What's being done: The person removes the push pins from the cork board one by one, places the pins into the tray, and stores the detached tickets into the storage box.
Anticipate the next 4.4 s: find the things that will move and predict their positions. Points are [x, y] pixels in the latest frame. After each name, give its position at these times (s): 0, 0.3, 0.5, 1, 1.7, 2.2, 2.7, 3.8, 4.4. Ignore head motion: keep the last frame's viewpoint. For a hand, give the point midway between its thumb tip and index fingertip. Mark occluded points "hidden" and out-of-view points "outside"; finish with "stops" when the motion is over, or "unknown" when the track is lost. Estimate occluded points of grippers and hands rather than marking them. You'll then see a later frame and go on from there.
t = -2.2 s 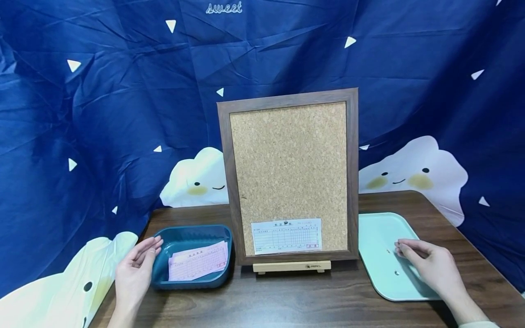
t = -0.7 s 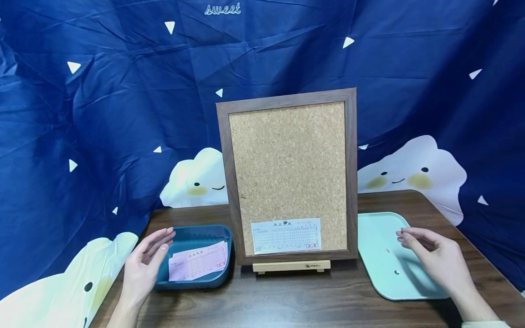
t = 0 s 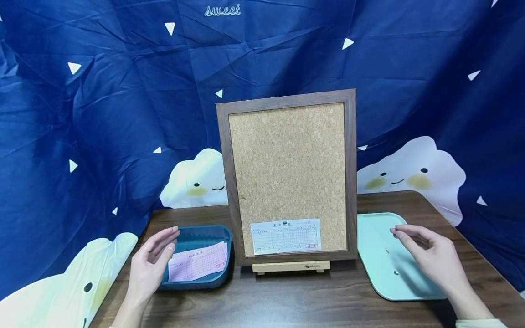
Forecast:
left hand: [179, 235] [184, 234] [187, 233] [197, 231] [210, 228] [217, 227] [223, 228] [234, 226] [242, 227]
right hand: [402, 230] [399, 229] [396, 228] [390, 224] [380, 221] [375, 219] [372, 218] [355, 215] [343, 212]

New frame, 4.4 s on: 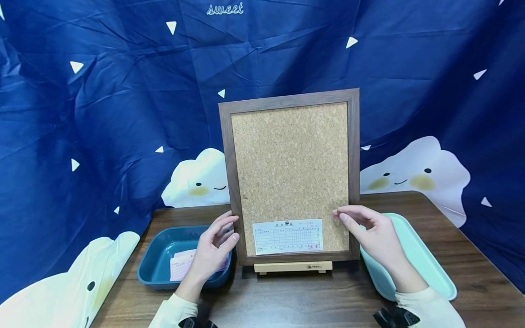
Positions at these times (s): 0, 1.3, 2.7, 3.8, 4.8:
left hand: [244, 227] [261, 229] [265, 236] stops
right hand: [345, 212] [323, 220] [320, 222] [300, 227] [295, 226]

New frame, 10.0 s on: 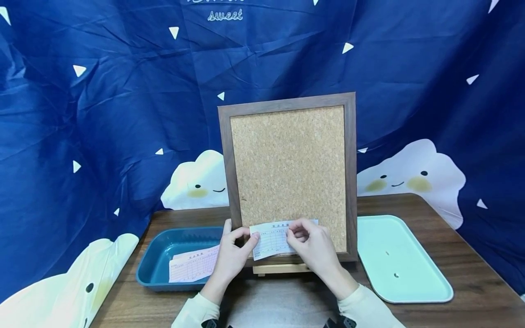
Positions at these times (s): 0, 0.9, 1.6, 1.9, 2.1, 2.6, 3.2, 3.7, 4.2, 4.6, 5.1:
white paper ticket: [283, 239] [278, 236] [276, 236] [274, 235] [272, 234] [271, 234] [265, 235] [262, 235] [260, 236] [257, 238] [254, 236]
left hand: [265, 236] [260, 234] [257, 235] [255, 235] [254, 235] [250, 235] [245, 235] [243, 234] [242, 232] [237, 230] [233, 231]

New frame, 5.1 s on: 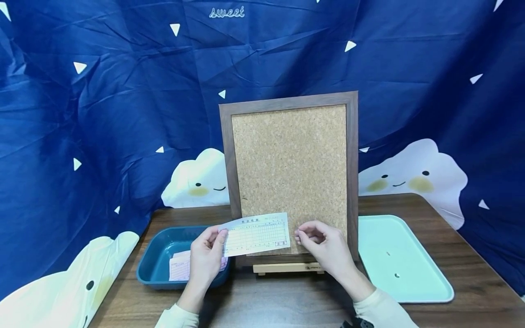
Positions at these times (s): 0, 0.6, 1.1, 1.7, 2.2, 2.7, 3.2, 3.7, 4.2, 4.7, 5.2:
white paper ticket: [254, 235] [252, 234] [250, 234] [249, 234] [247, 234] [246, 235] [246, 236] [245, 238] [242, 239] stops
small green push pin: [296, 231] [299, 233] [303, 233] [304, 233] [307, 233] [311, 234] [315, 234] [319, 236] [324, 237] [329, 237] [340, 236]
left hand: [234, 230] [232, 231] [231, 231] [228, 231] [226, 231] [226, 232] [227, 232] [225, 234] [222, 234] stops
right hand: [304, 233] [306, 234] [311, 235] [312, 235] [316, 234] [319, 235] [324, 236] [330, 238] [334, 239] [339, 237] [349, 237]

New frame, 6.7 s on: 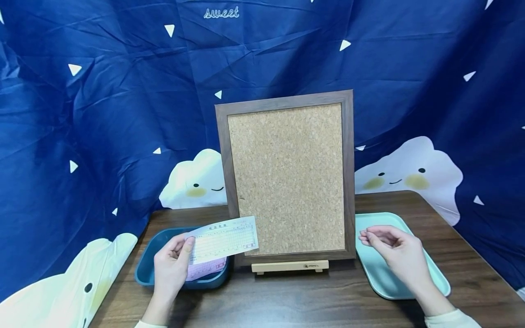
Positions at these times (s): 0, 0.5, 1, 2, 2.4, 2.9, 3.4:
white paper ticket: [221, 239] [214, 240] [205, 242] [194, 249] [188, 252] [184, 253] [185, 255]
small green push pin: [362, 232] [370, 232] [375, 232] [385, 233] [384, 235] [385, 238] [388, 242]
left hand: [200, 236] [192, 236] [182, 239] [171, 244] [166, 247] stops
right hand: [372, 233] [381, 232] [385, 232] [394, 234] [394, 235] [396, 238] [399, 242]

